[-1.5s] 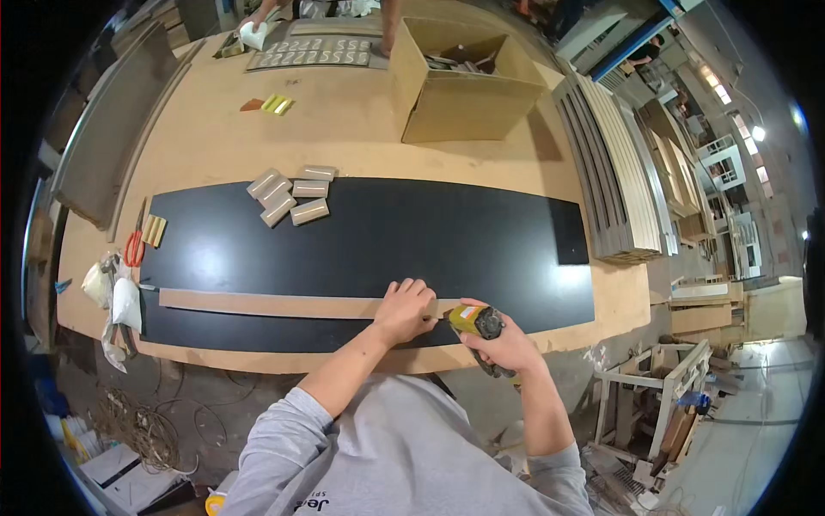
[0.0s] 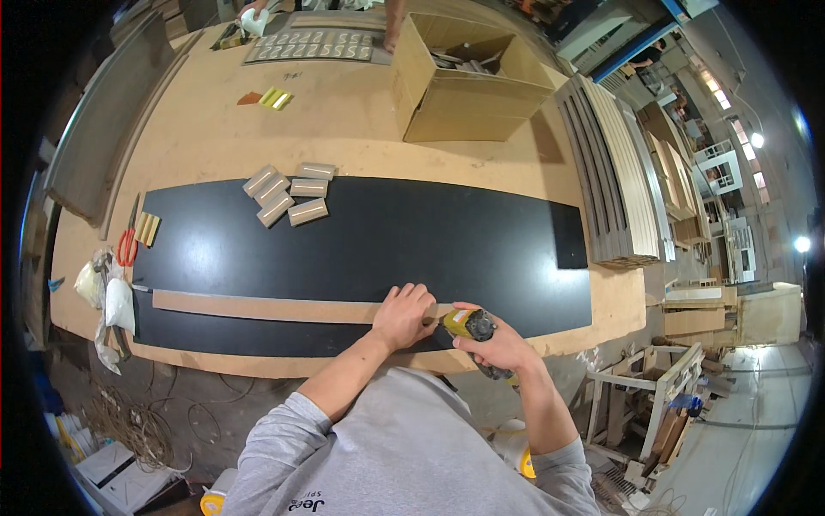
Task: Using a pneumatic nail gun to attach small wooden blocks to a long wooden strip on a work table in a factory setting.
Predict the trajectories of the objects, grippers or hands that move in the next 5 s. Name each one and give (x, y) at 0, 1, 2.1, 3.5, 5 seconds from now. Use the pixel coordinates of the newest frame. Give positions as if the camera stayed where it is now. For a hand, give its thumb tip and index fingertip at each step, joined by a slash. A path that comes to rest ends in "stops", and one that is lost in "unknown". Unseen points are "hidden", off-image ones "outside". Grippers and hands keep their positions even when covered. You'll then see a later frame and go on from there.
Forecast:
yellow pneumatic nail gun: (472, 330) (513, 275) stops
long wooden strip: (294, 310) (296, 322) (253, 307) (653, 177) (656, 179)
left hand: (431, 326)/(429, 309) (371, 332)/(370, 317) (279, 316)/(287, 307) (420, 320)/(414, 293) (422, 323)/(416, 295)
right hand: (456, 343)/(455, 308) (458, 308)/(461, 277) (439, 375)/(446, 349) (644, 234)/(651, 238) (658, 263)/(653, 265)

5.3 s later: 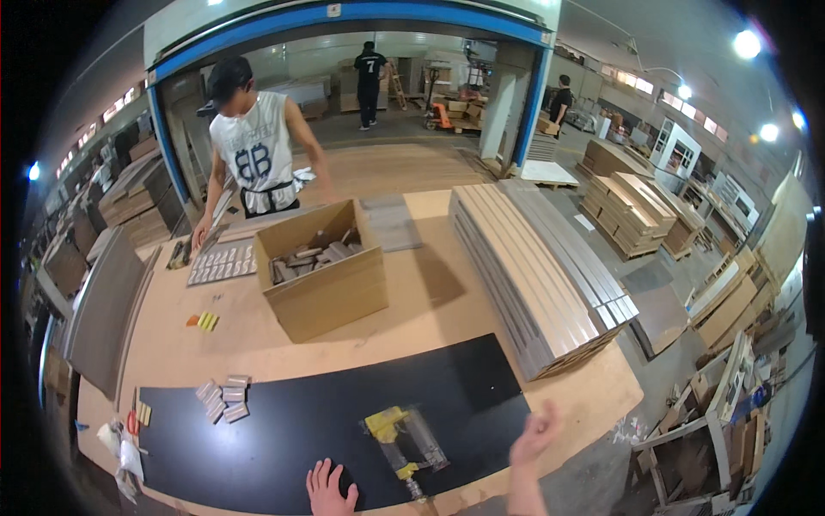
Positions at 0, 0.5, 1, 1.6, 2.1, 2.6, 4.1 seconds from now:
long wooden strip: hidden hidden hidden (124, 335) (124, 335) (124, 321) (155, 404)
left hand: (350, 491)/(335, 471) (323, 502)/(316, 485) (242, 492)/(228, 477) (231, 494)/(230, 485) (133, 393)/(130, 387) (132, 369)/(127, 365) (238, 504)/(252, 489)
right hand: (528, 415)/(538, 401) (415, 474)/(405, 459) (369, 466)/(367, 453) (290, 477)/(290, 468) (278, 469)/(281, 463) (294, 466)/(298, 462) (257, 499)/(265, 475)

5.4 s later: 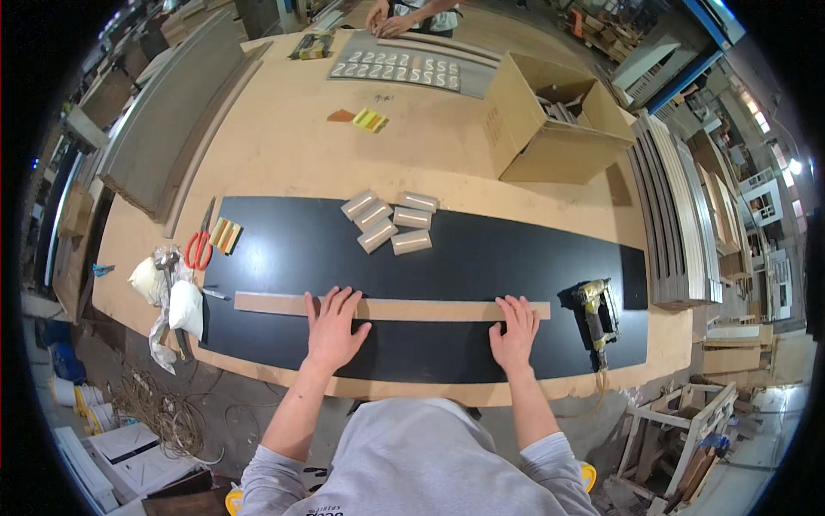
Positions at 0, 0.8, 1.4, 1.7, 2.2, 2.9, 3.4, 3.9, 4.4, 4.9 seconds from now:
long wooden strip: (392, 310) (388, 307) (391, 310) (383, 315) (416, 315) (472, 329) (493, 323) (484, 333) (489, 335) (508, 337)
small wooden block: (411, 241) (413, 242) (428, 258) (518, 316) (565, 348) (546, 347) (534, 342) stops
left hand: (364, 327)/(356, 297) (371, 326)/(366, 299) (369, 323)/(364, 298) (359, 327)/(359, 301) (437, 336)/(441, 303) (485, 340)/(491, 312) (505, 341)/(505, 315) (497, 353)/(506, 329) (491, 352)/(502, 329) (497, 352)/(509, 327)
right hand: (499, 326)/(501, 301) (422, 263)/(429, 226) (429, 275)/(434, 251) (507, 334)/(519, 314) (549, 364)/(563, 345) (537, 361)/(543, 337) (528, 357)/(532, 335) (527, 357)/(534, 336) stops

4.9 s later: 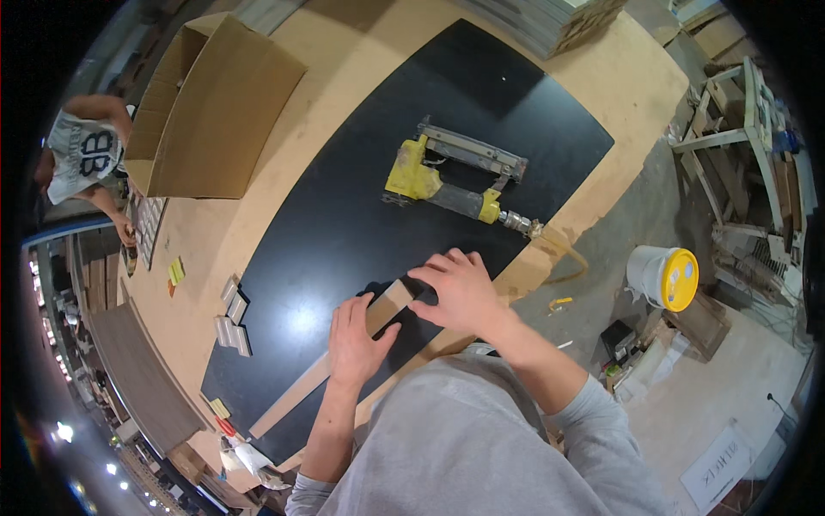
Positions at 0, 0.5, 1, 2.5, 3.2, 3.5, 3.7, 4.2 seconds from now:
yellow pneumatic nail gun: (450, 174) (450, 174) (450, 174) (450, 174) (434, 179) (467, 243) (436, 281) (419, 288)
left hand: (390, 325)/(373, 297) (391, 319)/(378, 295) (396, 320)/(379, 296) (398, 316)/(381, 292) (412, 309)/(394, 288) stops
right hand: (417, 308)/(413, 282) (409, 307)/(409, 292) (418, 298)/(402, 280) (425, 309)/(420, 288) (443, 203)/(414, 144) (462, 261)/(433, 205) (434, 309)/(409, 261) (424, 312)/(392, 270)

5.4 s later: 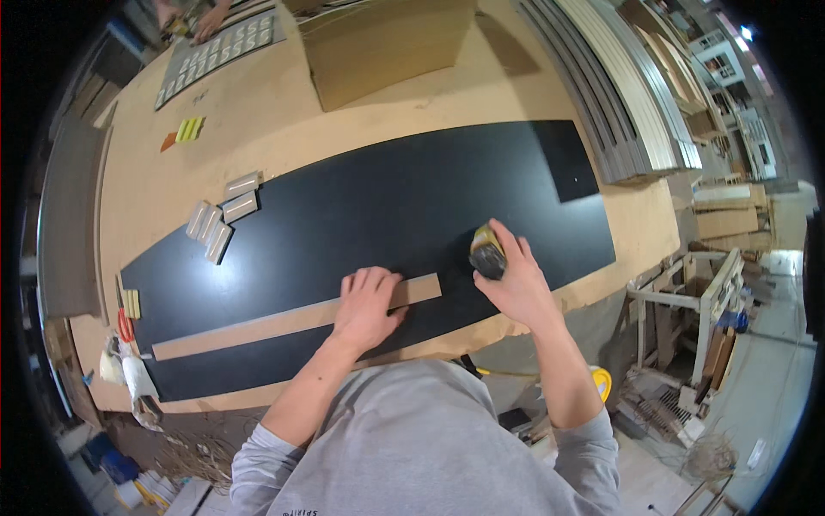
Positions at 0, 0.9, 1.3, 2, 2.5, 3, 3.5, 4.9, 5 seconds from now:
yellow pneumatic nail gun: (487, 253) (515, 240) (509, 227) (471, 289) (447, 295) (457, 308) (479, 272) (522, 235) (522, 235)
long wooden strip: (297, 320) (294, 317) (304, 315) (305, 323) (302, 323) (304, 321) (302, 320) (201, 331) (249, 336)
left hand: (400, 309)/(402, 279) (392, 317)/(384, 291) (404, 304)/(399, 277) (412, 307)/(409, 280) (415, 307)/(412, 277) (414, 308)/(413, 278) (406, 312)/(405, 272) (183, 342)/(200, 314) (238, 341)/(251, 318)
right hand: (477, 276)/(491, 227) (430, 311)/(436, 284) (483, 256)/(501, 224) (460, 312)/(450, 260) (442, 318)/(428, 271) (452, 332)/(435, 283) (467, 296)/(470, 242) (411, 314)/(409, 283) (430, 316)/(430, 290)

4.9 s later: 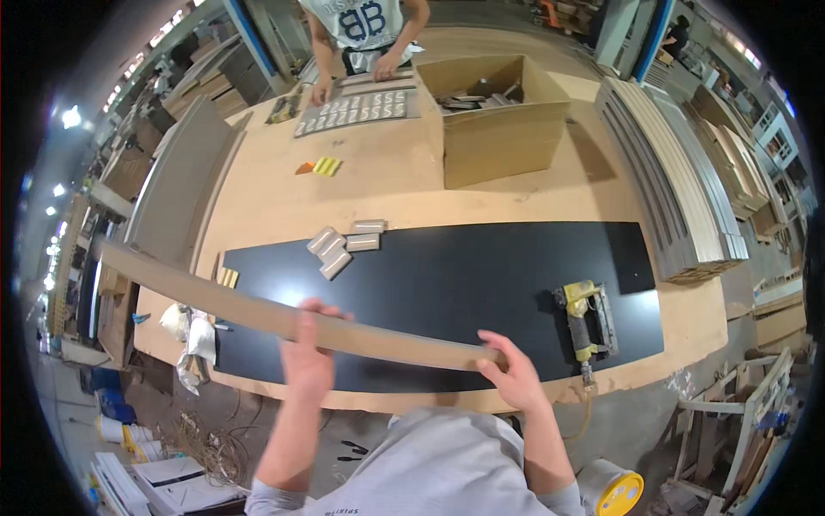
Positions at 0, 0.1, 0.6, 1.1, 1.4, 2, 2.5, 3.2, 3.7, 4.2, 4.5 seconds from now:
long wooden strip: (294, 324) (333, 347) (362, 356) (375, 356) (370, 356) (339, 358) (360, 349) (351, 351) (368, 349) (376, 350) (381, 348)
small wooden block: (335, 263) (335, 263) (335, 263) (335, 263) (335, 263) (465, 291) (505, 352) (510, 332) (492, 340) stops
left hand: (298, 311)/(318, 301) (336, 336)/(350, 326) (379, 350)/(376, 350) (372, 310)/(361, 290) (402, 354)/(394, 335) (404, 370)/(401, 349) (473, 342)/(474, 345) (450, 361)/(454, 331) (453, 361)/(460, 335) stops
right hand: (484, 359)/(489, 335) (497, 366)/(503, 346) (510, 347)/(526, 312) (518, 349)/(535, 320) (421, 317)/(429, 281) (482, 316)/(488, 296) (498, 378)/(508, 355) (513, 360)/(521, 336) (485, 363)/(484, 337) stops

